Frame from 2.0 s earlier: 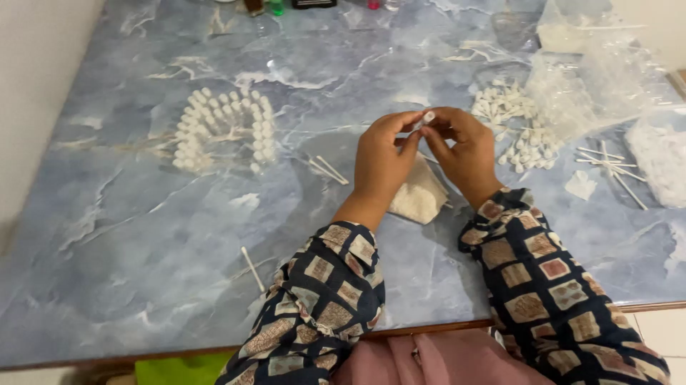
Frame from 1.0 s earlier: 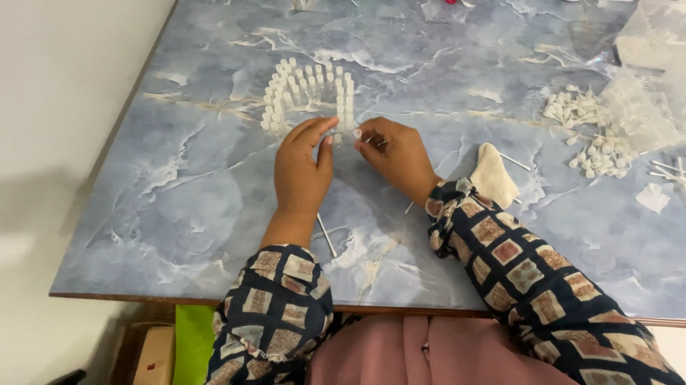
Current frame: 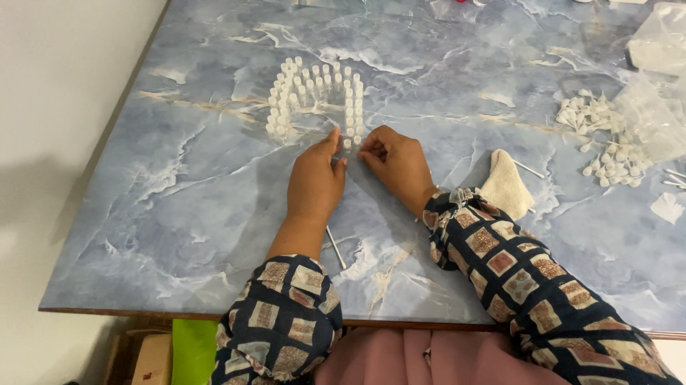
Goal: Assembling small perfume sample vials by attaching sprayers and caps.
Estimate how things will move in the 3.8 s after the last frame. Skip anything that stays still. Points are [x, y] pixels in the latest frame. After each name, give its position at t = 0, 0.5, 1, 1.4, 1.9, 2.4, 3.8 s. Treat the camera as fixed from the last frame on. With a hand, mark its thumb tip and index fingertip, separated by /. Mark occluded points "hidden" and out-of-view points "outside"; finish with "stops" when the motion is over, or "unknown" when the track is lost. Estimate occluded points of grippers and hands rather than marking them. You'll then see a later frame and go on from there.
left hand: [341, 160]/[336, 128] [341, 159]/[335, 127] [341, 157]/[338, 127] [342, 159]/[339, 129] [344, 160]/[340, 130] [344, 160]/[340, 129] [435, 132]/[441, 97]
right hand: [362, 156]/[365, 150] [361, 157]/[366, 148] [362, 157]/[365, 150] [362, 159]/[366, 152] [364, 158]/[370, 146] [361, 159]/[368, 147] [437, 117]/[445, 105]

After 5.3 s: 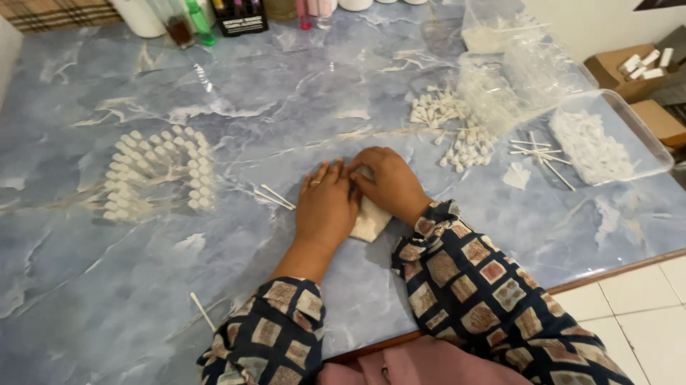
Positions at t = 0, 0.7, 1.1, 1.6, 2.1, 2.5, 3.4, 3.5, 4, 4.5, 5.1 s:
small clear uncapped vial: hidden hidden hidden [553, 70] [420, 104] [355, 136] [366, 147] [365, 146] [360, 147] [363, 144] [360, 153]
left hand: [357, 195]/[348, 168] [509, 109]/[513, 99] [522, 101]/[515, 111] [533, 92]/[541, 92] [419, 110]/[417, 92] [357, 142]/[348, 123] [365, 156]/[359, 133] [366, 156]/[363, 136] [360, 155]/[355, 135] [354, 153]/[350, 132] [357, 150]/[350, 130]
right hand: [353, 177]/[352, 168] [538, 89]/[539, 86] [531, 109]/[527, 104] [553, 75]/[545, 67] [425, 104]/[427, 93] [364, 138]/[363, 135] [365, 163]/[362, 136] [364, 161]/[361, 135] [366, 159]/[367, 143] [370, 152]/[371, 140] [363, 159]/[364, 148]

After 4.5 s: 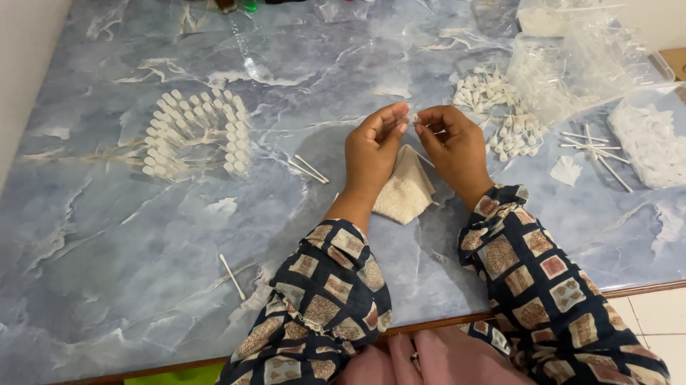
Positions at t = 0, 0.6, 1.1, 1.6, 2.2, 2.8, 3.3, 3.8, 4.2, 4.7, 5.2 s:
left hand: [405, 126]/[404, 103] [409, 123]/[404, 101] [419, 129]/[415, 107] [413, 126]/[412, 106] [412, 128]/[411, 107] [414, 133]/[416, 110] [406, 134]/[411, 113] [408, 128]/[403, 103] stops
right hand: [419, 128]/[423, 115] [411, 134]/[414, 124] [410, 136]/[413, 128] [411, 133]/[412, 124] [428, 120]/[432, 107] [416, 127]/[422, 114] [412, 131]/[419, 120] [423, 159]/[427, 152] [420, 147]/[419, 135] [411, 151]/[411, 140] [406, 177]/[404, 165]

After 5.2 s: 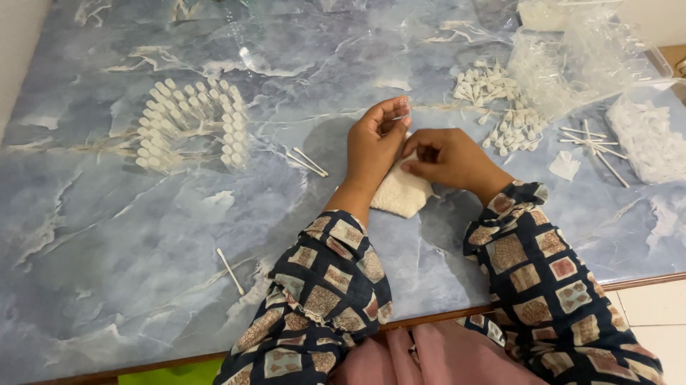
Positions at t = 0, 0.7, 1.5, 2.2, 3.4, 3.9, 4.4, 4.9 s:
small cream cloth: [404, 186] [408, 170] [422, 133] stops
right hand: [406, 170]/[405, 158] [419, 178]/[440, 176] [429, 104]/[433, 102] [415, 107]/[416, 94] [417, 106]/[417, 100] [418, 105]/[419, 97] [411, 110]/[412, 103] [416, 106]/[416, 102]

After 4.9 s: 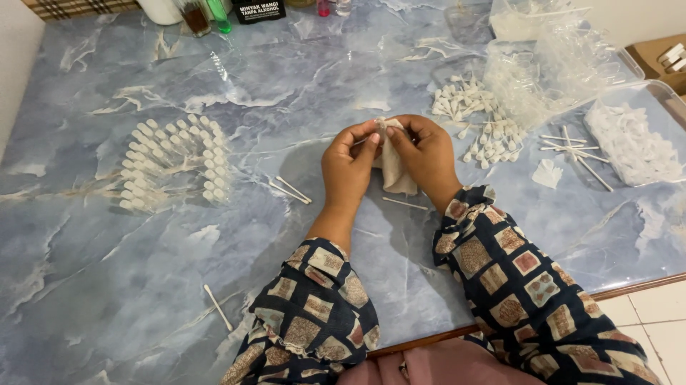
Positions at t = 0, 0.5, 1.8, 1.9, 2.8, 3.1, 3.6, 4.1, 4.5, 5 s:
right hand: [388, 130]/[388, 125] [388, 131]/[387, 124] [392, 126]/[387, 117] [401, 125]/[390, 116] [382, 135]/[385, 123] [380, 138]/[382, 124] [384, 134]/[385, 121] [384, 137]/[385, 126] [380, 138]/[379, 126] [377, 140]/[379, 124]

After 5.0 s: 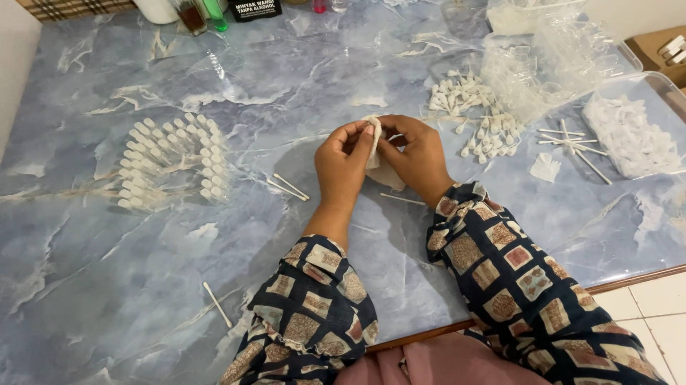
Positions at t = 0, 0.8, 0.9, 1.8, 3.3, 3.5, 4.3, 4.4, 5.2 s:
small cream cloth: [378, 155] [378, 154] [378, 154] [380, 155] [381, 157] [380, 157] [384, 158] [384, 158] [375, 132]
right hand: [374, 137]/[376, 120] [378, 138]/[378, 120] [378, 136]/[379, 121] [378, 134]/[377, 119] [376, 134]/[377, 119] [373, 137]/[374, 120] [377, 133]/[377, 120] [377, 134]/[377, 121] [367, 160]/[364, 146]

